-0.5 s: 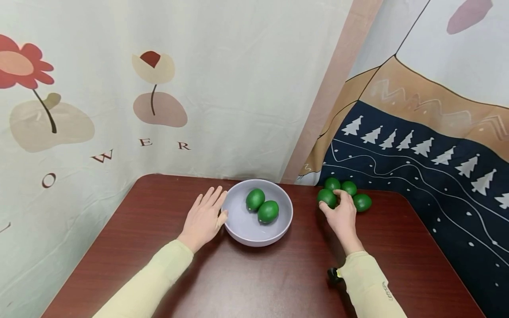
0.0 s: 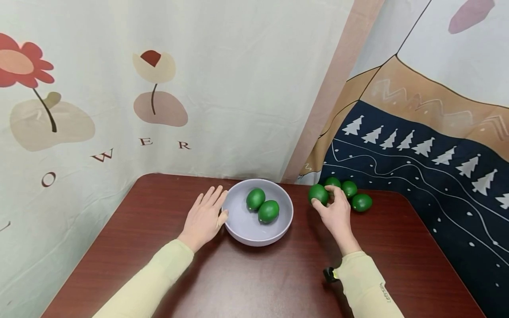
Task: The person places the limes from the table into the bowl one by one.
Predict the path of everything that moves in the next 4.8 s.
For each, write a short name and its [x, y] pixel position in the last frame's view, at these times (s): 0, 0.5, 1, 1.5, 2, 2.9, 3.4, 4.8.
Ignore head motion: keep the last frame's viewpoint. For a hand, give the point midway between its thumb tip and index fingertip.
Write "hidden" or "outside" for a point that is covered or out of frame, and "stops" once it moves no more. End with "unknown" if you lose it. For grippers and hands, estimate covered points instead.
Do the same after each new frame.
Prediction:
green lime: [318, 195] [308, 193] [297, 194] [285, 197] [275, 200] [257, 203] [250, 205] [238, 214]
right hand: [314, 193] [304, 191] [292, 192] [280, 195] [269, 198] [249, 203] [242, 204] [231, 211]

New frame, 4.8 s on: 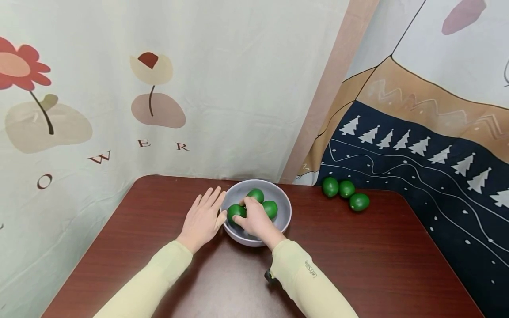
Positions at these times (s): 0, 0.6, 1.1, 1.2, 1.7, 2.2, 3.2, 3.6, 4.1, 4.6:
right hand: [229, 212] [233, 211] [233, 211] [234, 211] [237, 208] [243, 206] [258, 202] [265, 201] [275, 198] [290, 191]

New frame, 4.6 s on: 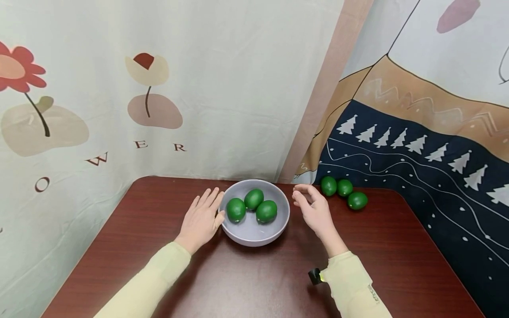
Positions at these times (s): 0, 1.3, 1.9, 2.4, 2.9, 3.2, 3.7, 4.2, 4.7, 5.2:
right hand: [288, 191] [320, 194] [339, 195] [349, 196] [355, 198] stops

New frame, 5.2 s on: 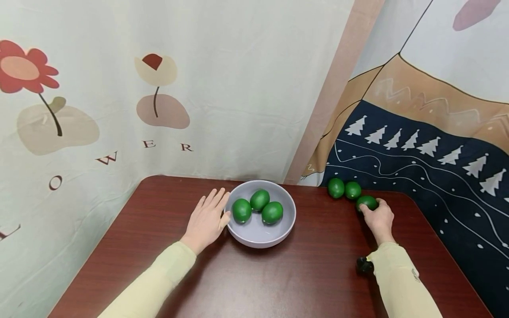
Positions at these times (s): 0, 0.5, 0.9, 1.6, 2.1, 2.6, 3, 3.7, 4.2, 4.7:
green lime: [367, 204] [366, 200] [364, 196] [356, 190] [352, 187] [344, 186] [336, 187] [325, 192] [318, 195] [314, 196]
right hand: [366, 203] [365, 200] [363, 195] [355, 189] [350, 185] [341, 185] [333, 187] [321, 191] [314, 194] [310, 195]

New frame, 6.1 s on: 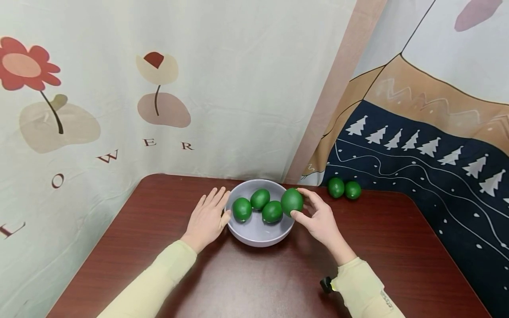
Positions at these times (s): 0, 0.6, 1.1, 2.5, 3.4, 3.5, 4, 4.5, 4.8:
green lime: [292, 202] [281, 208] [270, 214] [253, 226] stops
right hand: [287, 201] [276, 206] [265, 213] [247, 225] [245, 229] [245, 229] [247, 228] [254, 223] [259, 219]

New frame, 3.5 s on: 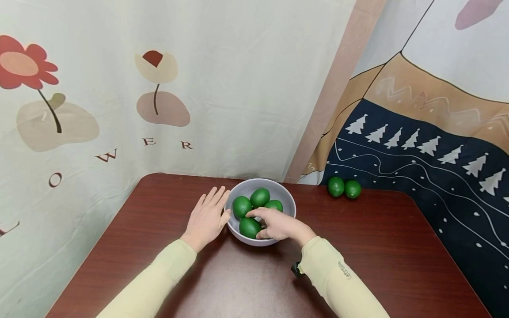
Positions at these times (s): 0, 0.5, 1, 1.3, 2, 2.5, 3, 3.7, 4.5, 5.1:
right hand: [244, 228] [247, 227] [254, 222] [258, 218] [278, 202] [302, 190] [316, 186] [328, 184] stops

